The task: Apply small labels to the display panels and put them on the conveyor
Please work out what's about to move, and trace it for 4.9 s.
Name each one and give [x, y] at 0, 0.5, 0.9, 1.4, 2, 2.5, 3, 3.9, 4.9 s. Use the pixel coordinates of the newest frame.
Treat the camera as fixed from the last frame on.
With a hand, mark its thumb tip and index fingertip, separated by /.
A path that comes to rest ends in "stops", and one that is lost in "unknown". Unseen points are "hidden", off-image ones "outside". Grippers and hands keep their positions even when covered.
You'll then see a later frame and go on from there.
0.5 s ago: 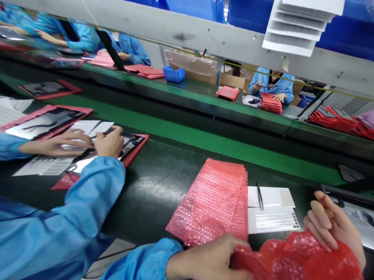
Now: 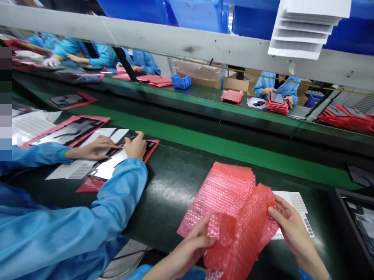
stack of red bubble bags: [217, 196] [217, 196] [217, 196] [217, 196] [233, 214] [238, 215] [245, 211] [259, 203] [259, 203]
red bubble bag: [243, 233] [246, 230] [232, 216] [225, 212] [231, 210] [233, 212] [241, 208] [256, 200] [256, 200]
black tweezers: [267, 196] [267, 196] [267, 196] [267, 196] [267, 196] [273, 196] [298, 196] [299, 189] [292, 212]
left hand: [214, 229]/[218, 218] [213, 277]/[223, 268] [211, 227]/[211, 226] [207, 205]/[204, 185] [216, 210]/[207, 189] [226, 203]/[216, 201] unknown
right hand: [270, 207]/[266, 196] [261, 206]/[263, 200] [267, 183]/[271, 173] [242, 196]/[249, 183] [266, 197]/[271, 199] [269, 202]/[276, 209] [289, 198]/[289, 207] [295, 197]/[298, 192] [286, 224]/[285, 221]

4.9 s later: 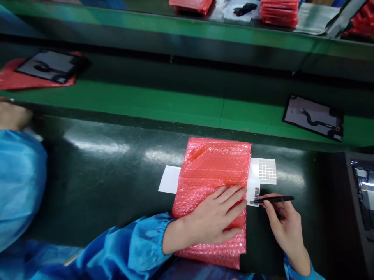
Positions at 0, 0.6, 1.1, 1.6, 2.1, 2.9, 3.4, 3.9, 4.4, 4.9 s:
black tweezers: [273, 200] [286, 189] [309, 162] [314, 161] [328, 166] [258, 174] [254, 172] [255, 173] [255, 173] [282, 166]
display panel with flex cable: [314, 118] [314, 118] [313, 115] [292, 116] [285, 101] [208, 198] [210, 186] stops
left hand: [241, 230]/[246, 202] [237, 230]/[248, 204] [286, 126]/[277, 124] [275, 105]/[266, 103] [259, 49]/[253, 55] [210, 190]/[214, 178] [233, 220]/[236, 191] [233, 220]/[235, 189] [234, 219]/[236, 186] [231, 217]/[235, 185]
right hand: [265, 203]/[266, 198] [282, 189]/[279, 186] [309, 161]/[300, 160] [316, 160]/[305, 158] [332, 170]/[320, 163] [255, 175]/[256, 171] [250, 175]/[251, 172] [249, 175]/[251, 173] [248, 175]/[250, 173] [279, 167]/[280, 164]

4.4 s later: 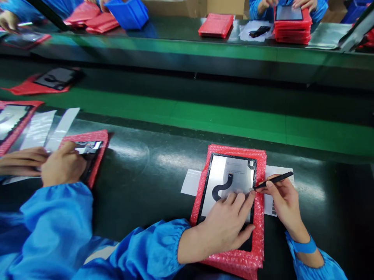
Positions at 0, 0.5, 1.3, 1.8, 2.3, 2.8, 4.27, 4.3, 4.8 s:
black tweezers: [273, 180] [301, 175] [298, 170] [298, 186] [299, 184] [298, 183] [235, 168] stops
left hand: [252, 226]/[253, 193] [249, 224]/[252, 192] [271, 230]/[272, 193] [268, 232]/[270, 197] [272, 229]/[271, 197] [270, 227]/[271, 198] unknown
right hand: [267, 182]/[268, 180] [298, 176]/[298, 173] [290, 171]/[292, 169] [288, 190]/[291, 184] [289, 188]/[291, 184] [289, 186]/[292, 182] [224, 169]/[234, 171] stops

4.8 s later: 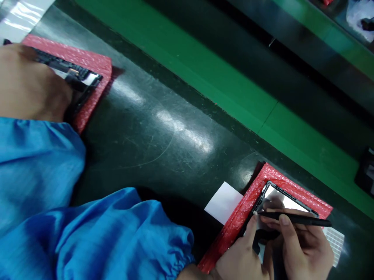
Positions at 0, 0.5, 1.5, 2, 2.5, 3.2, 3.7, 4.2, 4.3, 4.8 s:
red bubble bag: [266, 226] [266, 226] [327, 234] [353, 142] hidden hidden hidden hidden hidden hidden
black tweezers: [295, 219] [305, 222] [344, 253] [340, 250] [336, 247] [361, 263] [340, 276] [337, 272] [338, 273] outside
display panel with flex cable: [275, 229] [275, 229] [357, 234] outside hidden hidden hidden hidden hidden hidden
display panel with flex cable: [366, 173] [366, 173] [366, 173] [366, 173] [334, 156] [294, 198] [255, 239] stops
right hand: [279, 215]/[282, 213] [304, 224]/[299, 219] [344, 259]/[329, 239] unknown

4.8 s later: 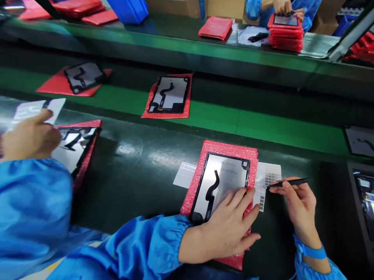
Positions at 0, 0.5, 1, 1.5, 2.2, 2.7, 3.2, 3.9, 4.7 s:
black tweezers: [288, 183] [265, 180] [264, 181] [265, 182] [292, 174] [286, 168] [287, 162] [286, 160] [262, 165]
left hand: [260, 236]/[255, 206] [240, 218]/[242, 195] [241, 218]/[242, 195] [241, 218]/[245, 193] [240, 218]/[242, 189] [265, 208]/[266, 177] [265, 205]/[265, 176] [264, 202]/[266, 176] [223, 230]/[230, 220]
right hand: [283, 182]/[283, 180] [260, 181]/[261, 180] [259, 183]/[260, 180] [258, 182]/[259, 181] [285, 173]/[287, 172] [280, 168]/[284, 166] [279, 163]/[282, 162] [280, 160]/[283, 160] [253, 163]/[260, 164]

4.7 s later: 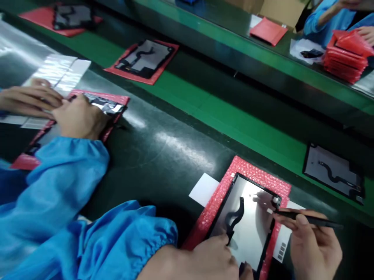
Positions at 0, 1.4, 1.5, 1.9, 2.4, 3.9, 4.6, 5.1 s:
black tweezers: [307, 219] [256, 206] [256, 206] [256, 205] [285, 219] hidden [321, 228] [310, 252]
display panel with flex cable: [244, 227] [244, 227] [244, 227] [244, 227] [238, 235] [224, 106] stops
display panel with flex cable: [334, 173] [334, 173] [334, 173] [334, 173] [334, 173] [274, 141] [264, 219] [240, 224]
red bubble bag: [241, 224] [241, 224] [241, 224] [241, 224] [235, 231] [219, 107] stops
left hand: [236, 274]/[245, 264] [226, 259]/[224, 248] [225, 260]/[222, 249] outside/[223, 244] [213, 218]/[207, 216] [252, 124]/[246, 121] [272, 146]/[265, 137] [257, 190]/[251, 174]
right hand: [296, 214]/[299, 213] [245, 201]/[250, 202] [244, 201]/[249, 201] [246, 198]/[249, 199] [279, 218]/[280, 213] unknown

